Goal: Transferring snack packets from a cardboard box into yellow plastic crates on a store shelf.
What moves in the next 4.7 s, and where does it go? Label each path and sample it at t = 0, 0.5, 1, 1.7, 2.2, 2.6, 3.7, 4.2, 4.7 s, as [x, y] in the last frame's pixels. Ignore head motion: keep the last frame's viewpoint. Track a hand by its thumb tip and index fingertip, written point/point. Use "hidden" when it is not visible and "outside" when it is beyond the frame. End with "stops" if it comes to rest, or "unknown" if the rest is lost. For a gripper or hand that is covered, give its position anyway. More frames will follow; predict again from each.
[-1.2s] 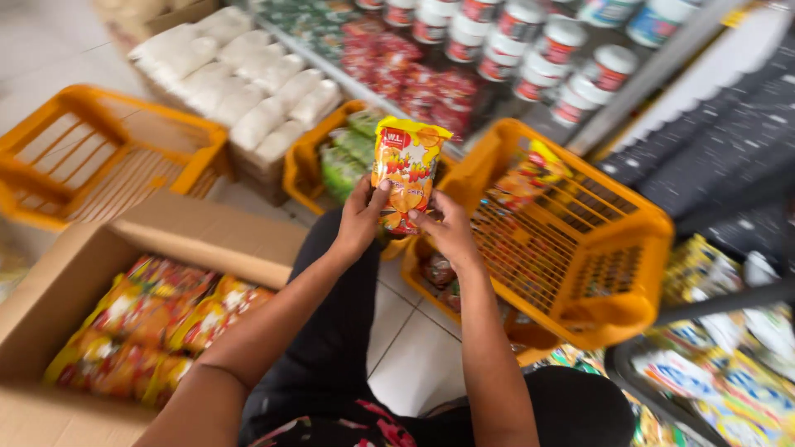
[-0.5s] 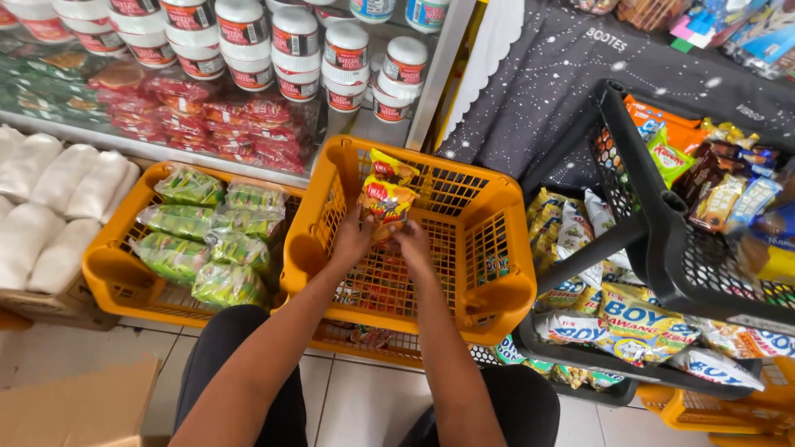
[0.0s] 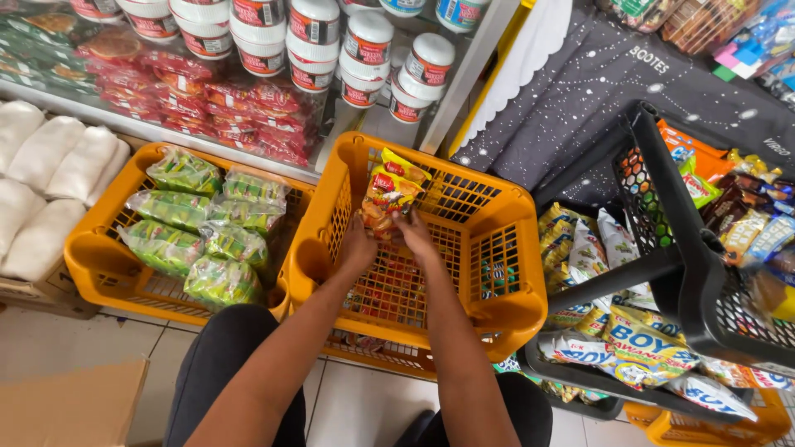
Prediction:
yellow-orange snack packet: [388, 202] [376, 205] [371, 213] [371, 213] [371, 213] [371, 213] hidden hidden hidden
yellow-orange snack packet: hidden hidden hidden outside outside outside [446, 239] [439, 229] [437, 228]
left hand: [367, 230]/[355, 208] [365, 243]/[343, 224] [362, 267]/[363, 260] outside outside outside [435, 275]/[424, 249] [421, 273]/[412, 235] [420, 281]/[412, 244]
right hand: [394, 211]/[400, 199] [389, 209]/[382, 216] [395, 226]/[395, 227] outside outside outside [446, 269]/[444, 265] [439, 242]/[431, 239] [446, 241]/[432, 247]

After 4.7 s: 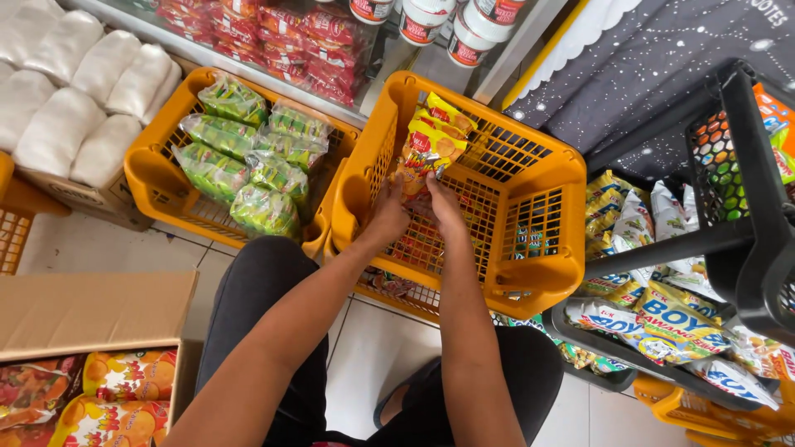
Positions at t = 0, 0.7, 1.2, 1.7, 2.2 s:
yellow-orange snack packet: [425, 159] [400, 167] stops
yellow-orange snack packet with black label: [109, 423] [109, 423] [109, 423] [128, 422] [106, 361]
left hand: [400, 210]/[396, 172] [346, 224]/[349, 208] outside [30, 445]/[37, 444] outside
right hand: [430, 171]/[418, 179] [375, 174]/[372, 177] [73, 417]/[57, 400] [77, 410]/[67, 400] [111, 423]/[105, 391]

